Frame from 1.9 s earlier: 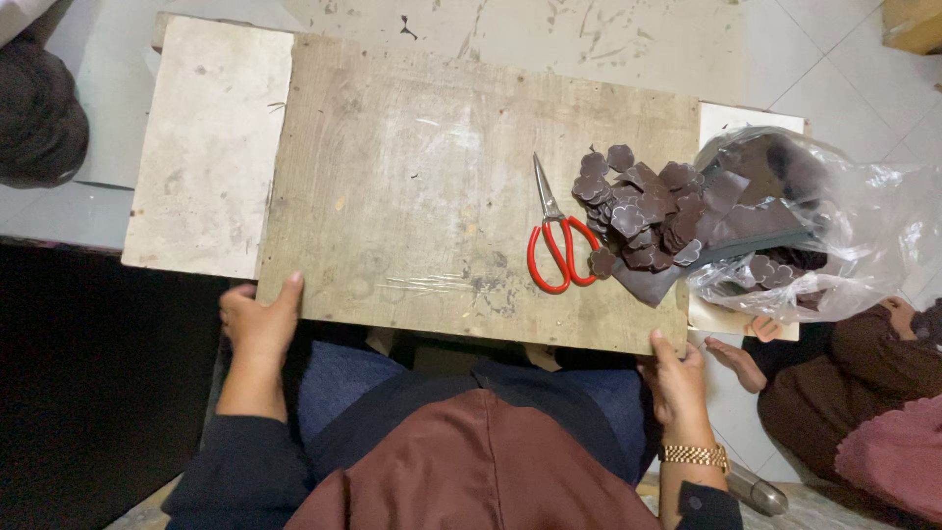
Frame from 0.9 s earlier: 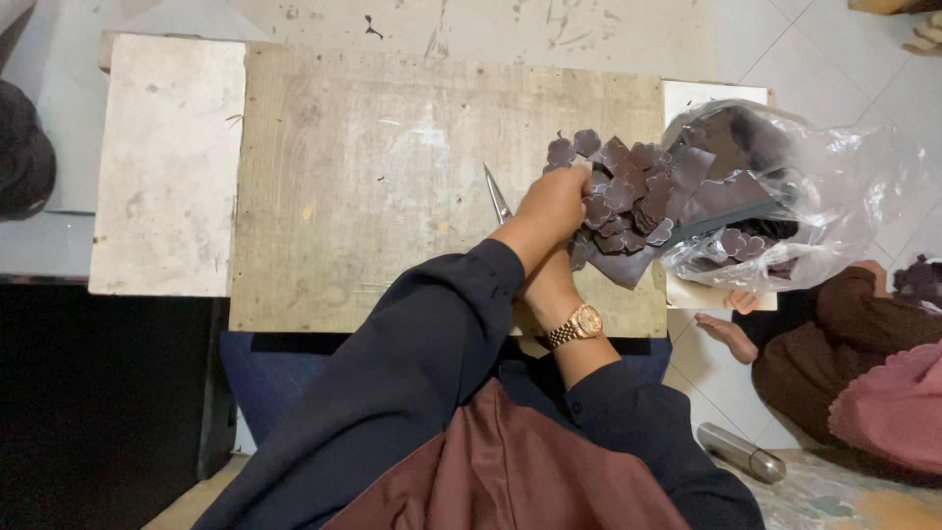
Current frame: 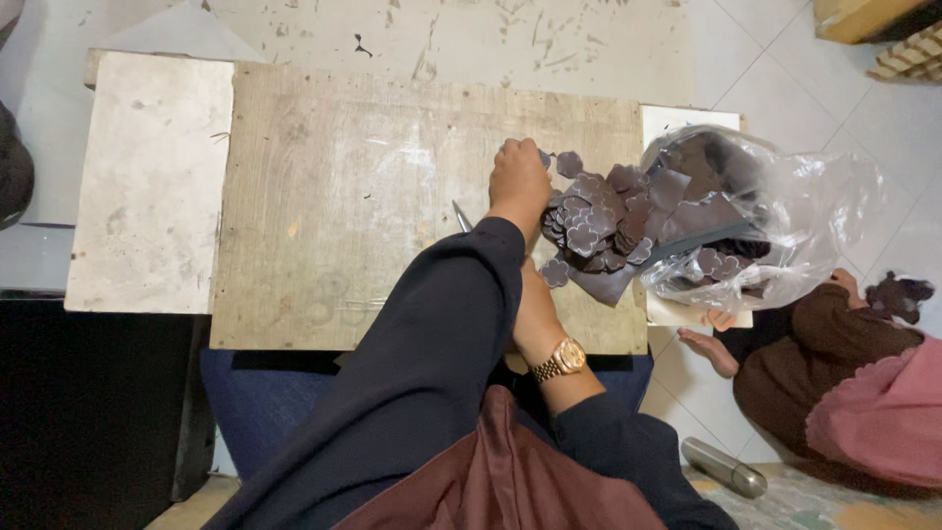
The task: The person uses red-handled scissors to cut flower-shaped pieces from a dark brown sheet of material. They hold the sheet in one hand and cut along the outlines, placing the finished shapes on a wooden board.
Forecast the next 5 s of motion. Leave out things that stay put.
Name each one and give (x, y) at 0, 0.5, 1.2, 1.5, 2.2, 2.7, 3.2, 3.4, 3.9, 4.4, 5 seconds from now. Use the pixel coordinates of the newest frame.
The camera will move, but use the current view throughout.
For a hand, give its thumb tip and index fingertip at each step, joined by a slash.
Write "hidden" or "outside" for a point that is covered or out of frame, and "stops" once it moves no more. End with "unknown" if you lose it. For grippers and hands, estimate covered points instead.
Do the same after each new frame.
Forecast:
red-handled scissors: (468, 228) (514, 269) (584, 181) (614, 194) (546, 232) (521, 232) stops
brown flower-shaped piece: hidden (541, 177) (486, 245) (485, 236) (481, 160) (502, 171) (502, 174) (503, 175) (493, 179) stops
small stack of brown flower cutouts: (542, 159) (506, 148) stops
left hand: (555, 168)/(536, 144) (547, 173)/(539, 166) (458, 237)/(470, 237) (442, 212)/(459, 197) (462, 176)/(454, 170) (491, 185)/(491, 180) (494, 192)/(488, 190) (494, 194)/(488, 189) (495, 192)/(480, 193) (490, 198)/(473, 202) (487, 203)/(471, 210)
right hand: (493, 269)/(499, 258) (503, 285)/(524, 294) (527, 226)/(527, 231) (511, 240)/(538, 230) (495, 282)/(496, 250) (493, 271)/(477, 254) (496, 277)/(472, 263) (490, 280)/(469, 263) (495, 266)/(468, 267) (491, 270)/(464, 266) (507, 273)/(472, 286)

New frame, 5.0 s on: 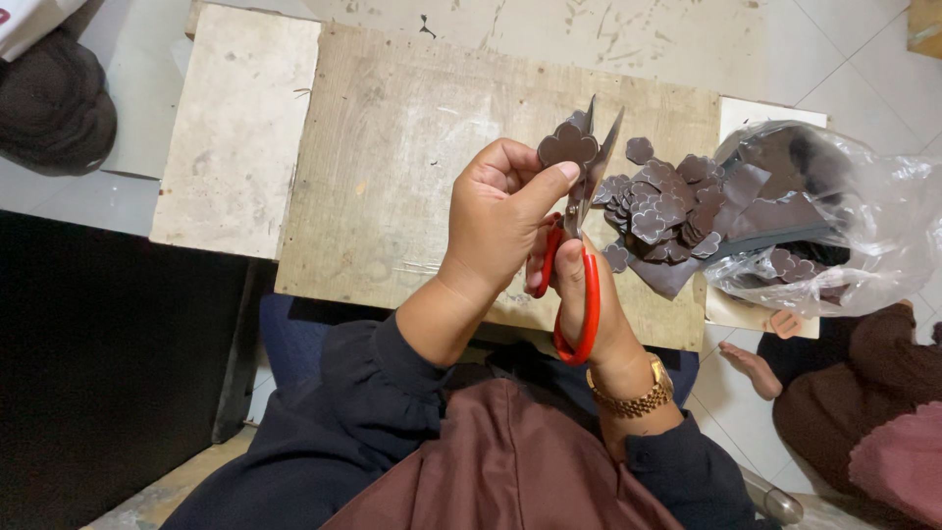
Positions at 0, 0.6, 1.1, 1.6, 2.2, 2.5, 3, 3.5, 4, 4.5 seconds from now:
brown flower-shaped piece: (568, 150) (558, 151) (556, 155) (561, 151) (567, 136) (564, 137) (566, 145) (574, 171) (575, 177) (568, 180)
left hand: (565, 171)/(545, 177) (556, 168)/(541, 167) (553, 172)/(541, 167) (559, 169)/(547, 166) (562, 152)/(553, 150) (560, 156)/(546, 153) (562, 152)/(557, 143) (570, 178)/(570, 179) (574, 174)/(570, 180) (569, 178)/(558, 186)
right hand: (577, 243)/(533, 258) (568, 248)/(536, 257) (570, 250)/(542, 270) (570, 247)/(540, 253) (576, 223)/(546, 241) (572, 230)/(543, 234) (573, 239)/(541, 237) (583, 257)/(541, 247) (591, 248)/(537, 243) (576, 238)/(535, 233)

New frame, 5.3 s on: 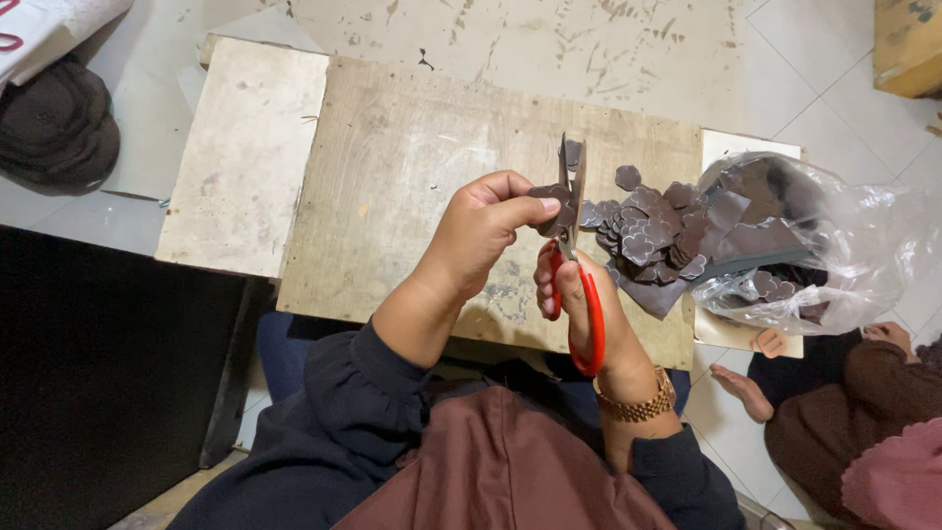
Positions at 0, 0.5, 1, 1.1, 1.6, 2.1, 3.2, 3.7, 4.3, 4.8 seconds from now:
brown flower-shaped piece: (552, 208) (542, 202) (539, 202) (538, 202) (529, 197) (527, 197) (543, 192) (550, 196) stops
left hand: (547, 203)/(540, 209) (542, 195)/(551, 196) (539, 194)/(546, 197) (540, 195)/(544, 198) (535, 194)/(539, 198) (534, 194)/(538, 198) (550, 206)/(554, 212) (559, 208)/(561, 219) stops
right hand: (570, 261)/(540, 273) (563, 264)/(542, 283) (562, 264)/(544, 292) (561, 266)/(544, 294) (558, 270)/(544, 300) unknown

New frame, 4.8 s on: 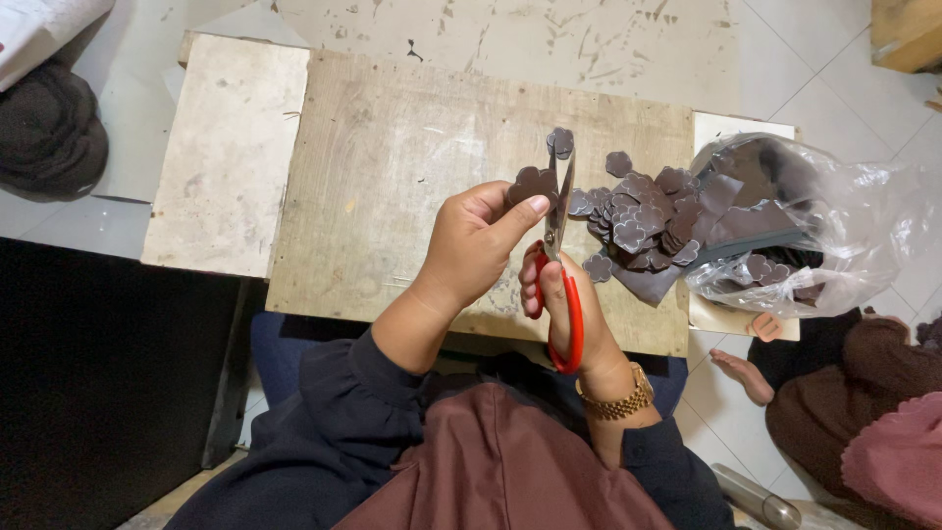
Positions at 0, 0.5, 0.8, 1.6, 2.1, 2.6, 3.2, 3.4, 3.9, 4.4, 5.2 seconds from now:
red-handled scissors: (552, 244) (548, 246) (546, 247) (542, 249) (540, 252) (542, 255) (540, 253) (538, 255) (535, 259) (534, 259) (545, 256)
left hand: (539, 203)/(546, 214) (531, 203)/(540, 206) (523, 194)/(539, 198) (521, 191)/(524, 208) (525, 200)/(523, 220) (528, 206)/(530, 222) (523, 203)/(524, 222) (520, 202)/(527, 216) (519, 211)/(534, 214) (520, 208)/(535, 208) (536, 210)/(537, 215)
right hand: (554, 261)/(524, 278) (551, 264)/(525, 284) (548, 267)/(527, 290) (543, 270)/(524, 295) (547, 274)/(523, 292) (547, 283)/(512, 279) (547, 281)/(521, 293) (547, 280)/(521, 296) (545, 289)/(505, 278) (544, 286)/(507, 287) (551, 289)/(513, 286)

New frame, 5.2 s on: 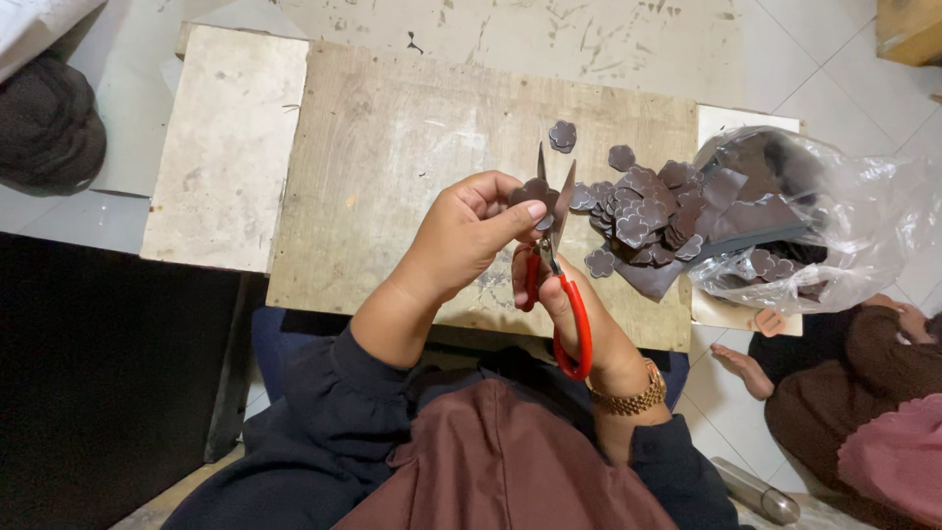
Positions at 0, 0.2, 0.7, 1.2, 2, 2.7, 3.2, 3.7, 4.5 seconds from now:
left hand: (538, 205)/(539, 209) (534, 206)/(532, 193) (540, 217)/(541, 214) (533, 211)/(540, 207) (536, 213)/(542, 210) (536, 217)/(540, 214) (538, 212)/(543, 212) (529, 212)/(537, 210) (518, 207)/(523, 213)
right hand: (554, 284)/(515, 281) (555, 282)/(513, 269) (562, 279)/(521, 272) (552, 289)/(513, 277) (555, 288)/(511, 270) (560, 284)/(524, 277) (555, 273)/(523, 268) (551, 270)/(523, 278) (549, 268)/(534, 296)

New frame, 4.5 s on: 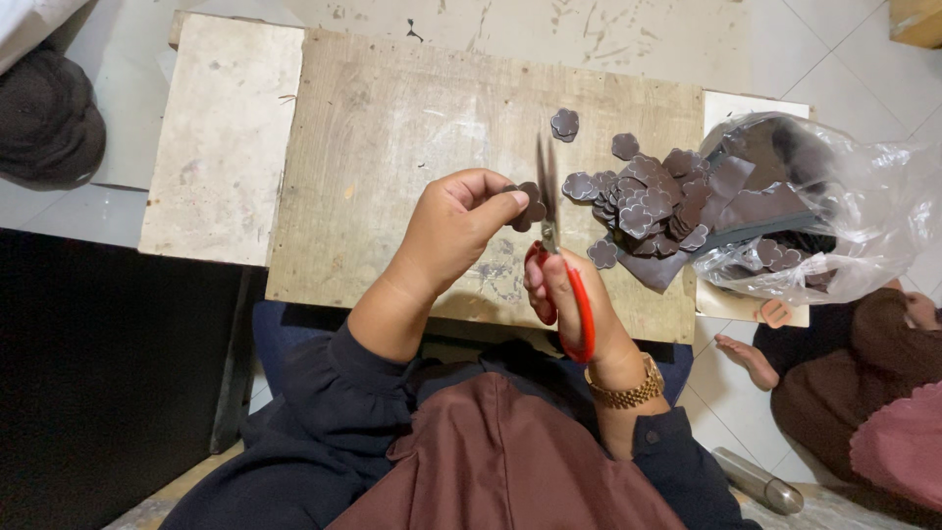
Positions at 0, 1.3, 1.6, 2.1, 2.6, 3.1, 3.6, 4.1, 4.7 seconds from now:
brown flower-shaped piece: (523, 206) (531, 190) (534, 188) (530, 189) (526, 191) (517, 191) (508, 190) (510, 181) (520, 183)
left hand: (518, 198)/(524, 204) (531, 193)/(539, 202) (536, 188)/(547, 202) (528, 191)/(539, 200) (530, 192)/(539, 197) (520, 192)/(532, 190) (513, 190)/(520, 194) (515, 183)/(523, 181) (527, 190)/(527, 205)
right hand: (551, 259)/(535, 288) (546, 255)/(511, 256) (549, 250)/(512, 267) (546, 252)/(515, 264) (546, 251)/(519, 269) (545, 256)/(524, 282) (539, 261)/(526, 291) (536, 257)/(524, 286) (544, 253)/(522, 274)

